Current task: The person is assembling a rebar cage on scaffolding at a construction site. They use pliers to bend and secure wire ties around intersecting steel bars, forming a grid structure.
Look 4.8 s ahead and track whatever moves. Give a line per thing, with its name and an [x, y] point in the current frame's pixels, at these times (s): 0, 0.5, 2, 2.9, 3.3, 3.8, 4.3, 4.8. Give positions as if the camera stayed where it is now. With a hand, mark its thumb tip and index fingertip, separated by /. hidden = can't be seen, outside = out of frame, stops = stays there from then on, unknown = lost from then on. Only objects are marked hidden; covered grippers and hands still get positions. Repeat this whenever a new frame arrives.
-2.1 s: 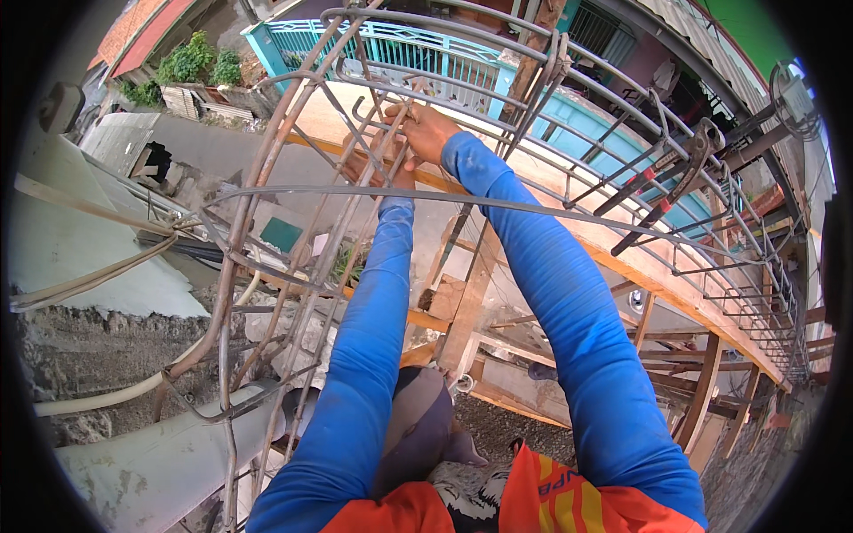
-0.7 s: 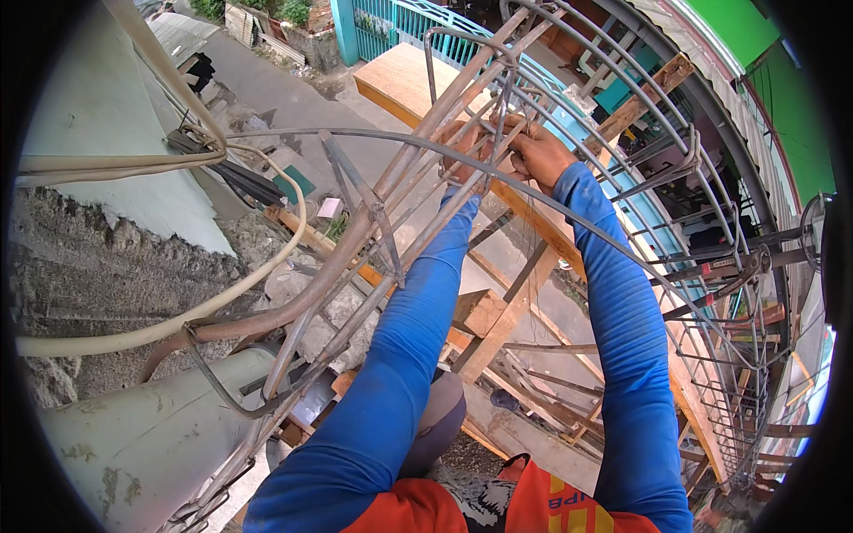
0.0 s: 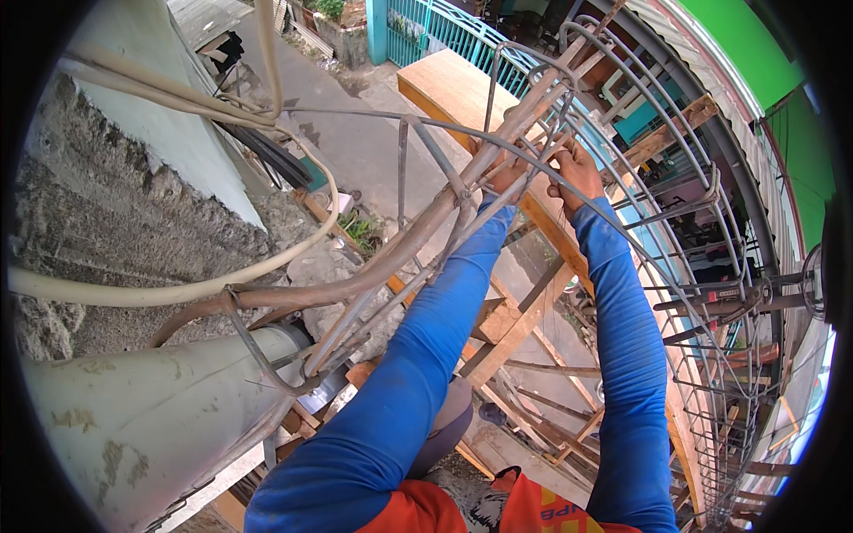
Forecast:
thin steel tie wire: [542, 173] [545, 177] [537, 161] [533, 167] [528, 165] [526, 162] [516, 171] hidden
left hand: [538, 149]/[529, 139] [532, 149]/[520, 138] [530, 152]/[524, 151] [519, 169]/[503, 153] [513, 171]/[498, 164] [510, 176]/[499, 168] [514, 188]/[503, 171] [491, 171]/[494, 160]
right hand: [560, 148]/[550, 141] [574, 186]/[567, 186] [551, 155]/[543, 144] [544, 154]/[566, 144] [541, 150]/[566, 144] [542, 142]/[553, 139] [536, 155]/[563, 138] [526, 167]/[547, 144]

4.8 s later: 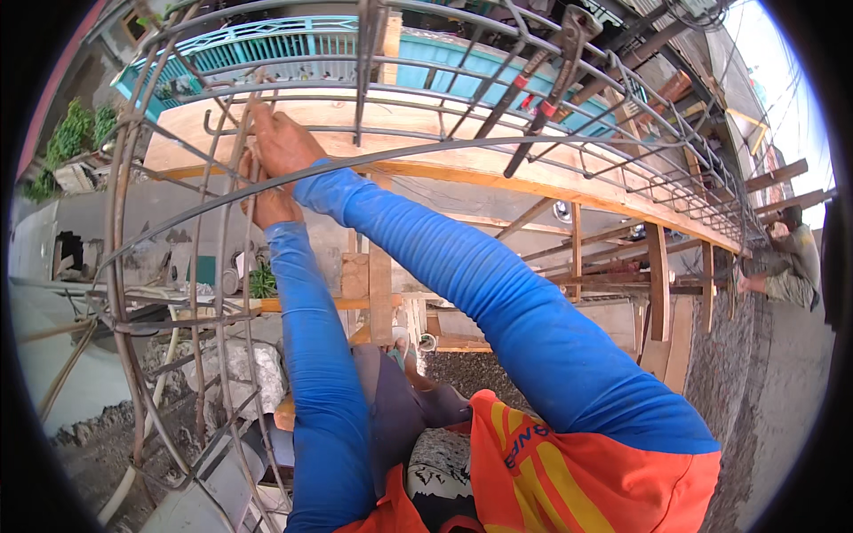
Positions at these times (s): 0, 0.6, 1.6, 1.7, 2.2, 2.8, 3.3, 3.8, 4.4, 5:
thin steel tie wire: hidden hidden [266, 143] [268, 139] [259, 146] [251, 148] [236, 142] [245, 138] [244, 140] [252, 142]
left hand: [257, 165]/[256, 154] [253, 179]/[263, 162] [264, 154]/[251, 145] [270, 166]/[262, 160] [237, 208]/[240, 195] [158, 189]/[160, 188] [209, 128]/[225, 135] [231, 126]/[245, 129] stops
right hand: [265, 143]/[262, 108] [253, 150]/[263, 108] [258, 137]/[279, 99] [258, 139]/[277, 99] [261, 140]/[271, 113] [258, 140]/[266, 112] [250, 149]/[259, 118] [254, 147]/[263, 115] [253, 147]/[262, 112] [256, 145]/[269, 106]

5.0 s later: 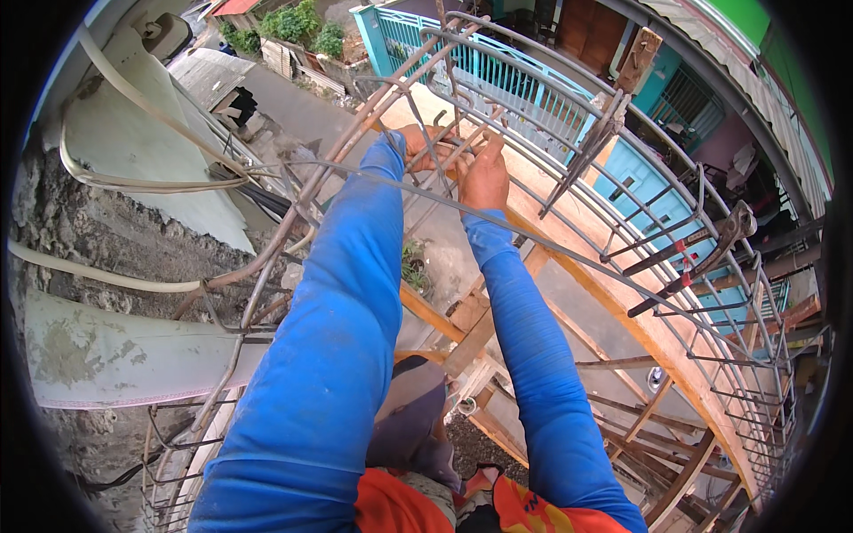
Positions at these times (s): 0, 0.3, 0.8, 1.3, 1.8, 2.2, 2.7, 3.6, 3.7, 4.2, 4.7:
thin steel tie wire: [460, 155] [461, 152] [460, 153] [465, 157] [448, 157] [458, 155] [460, 155] [445, 147] [443, 144] [453, 141] [452, 140]
left hand: [451, 133]/[459, 140] [454, 135]/[462, 143] [453, 140]/[456, 143] [459, 134]/[465, 141] [454, 138]/[461, 138] [460, 132]/[466, 136] [455, 130]/[463, 137] [458, 155]/[465, 147] [455, 143]/[464, 142] [459, 139]/[467, 140] [453, 132]/[459, 135]
right hand: [462, 160]/[488, 137] [463, 156]/[493, 138] [470, 160]/[492, 138] [472, 165]/[494, 145] [463, 159]/[494, 142] [474, 151]/[503, 141] [467, 172]/[480, 134] [468, 175]/[446, 144] [467, 173]/[445, 145] [468, 162]/[462, 130] [467, 166]/[473, 136]

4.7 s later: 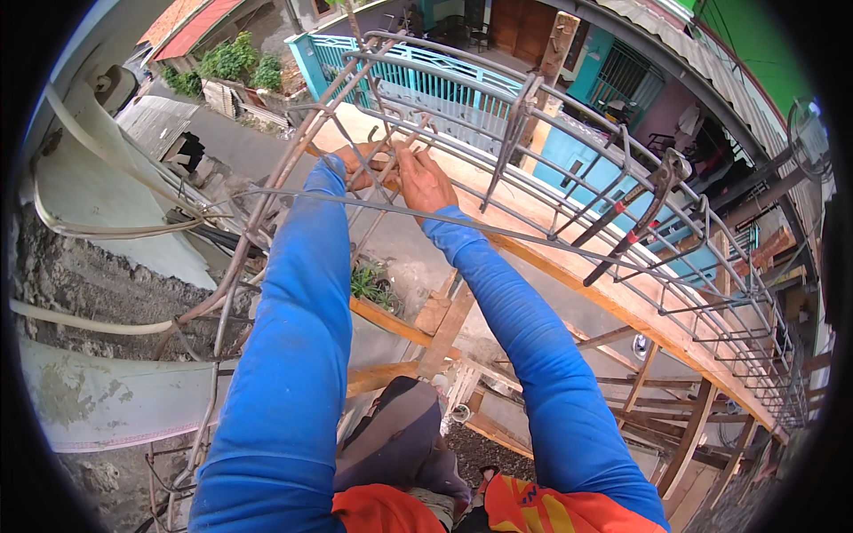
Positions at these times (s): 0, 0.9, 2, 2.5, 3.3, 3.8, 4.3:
steel pincer pliers with red-banded handles: [632, 219] [646, 207] [450, 239] [435, 186] [414, 186] [419, 188] [421, 213]
thin steel tie wire: [395, 155] [403, 158] [400, 161] [406, 159] [402, 167] stops
right hand: [410, 176]/[412, 147] [642, 201]/[638, 194] [460, 252]/[451, 245] [434, 209]/[445, 206] [420, 230]/[423, 209] [424, 220]/[434, 204] [400, 238]/[425, 225]

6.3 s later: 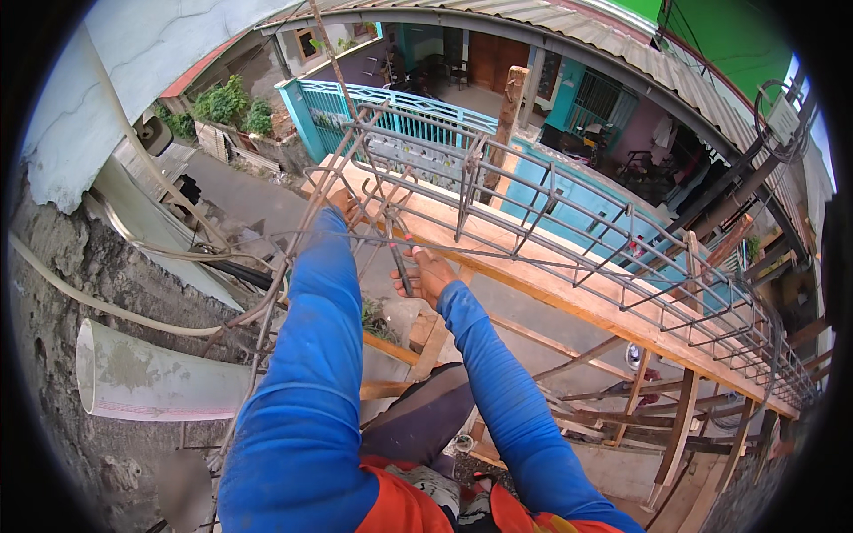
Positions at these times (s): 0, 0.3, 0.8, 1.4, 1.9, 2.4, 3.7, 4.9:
steel pincer pliers with red-banded handles: [401, 253] [390, 251] [405, 246] [426, 238] [443, 247] [416, 239] [417, 218] [411, 232]
left hand: [358, 194]/[360, 198] [316, 204]/[311, 208] [394, 218]/[409, 232] [428, 213]/[435, 228] [432, 213]/[435, 223] [395, 218]/[424, 222] [415, 192]/[430, 197] [400, 210]/[427, 217]
right hand: [417, 248]/[405, 256] [409, 246]/[394, 254] [422, 248]/[402, 248] [424, 262]/[433, 245] [441, 239]/[444, 244] [439, 231]/[430, 239] [403, 225]/[409, 201] [409, 229]/[432, 225]

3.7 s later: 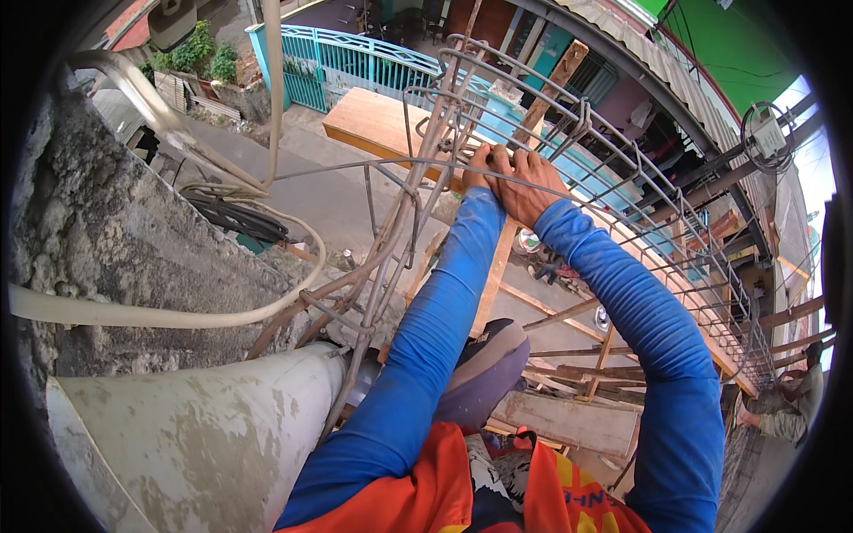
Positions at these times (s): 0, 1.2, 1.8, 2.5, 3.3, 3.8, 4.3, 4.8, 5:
steel pincer pliers with red-banded handles: [490, 167] [482, 180] [491, 176] [487, 175] [484, 191] [487, 200] [479, 196] [482, 194] [474, 193]
thin steel tie wire: hidden hidden hidden hidden [462, 157] [466, 160] [465, 158] [564, 221] hidden
left hand: [477, 139]/[492, 147] [470, 156]/[496, 168] [475, 147]/[484, 161] [471, 150]/[493, 157] [464, 166]/[493, 164] [461, 171]/[478, 181] [464, 176]/[470, 186] [464, 171]/[473, 185] [452, 173]/[465, 182]
right hand: [494, 172]/[501, 149] [492, 178]/[507, 177] [490, 203]/[487, 182] [488, 182]/[503, 163] [497, 186]/[506, 197] [507, 232]/[499, 206] [511, 220]/[507, 213] [590, 245]/[583, 247] [609, 253]/[607, 249]

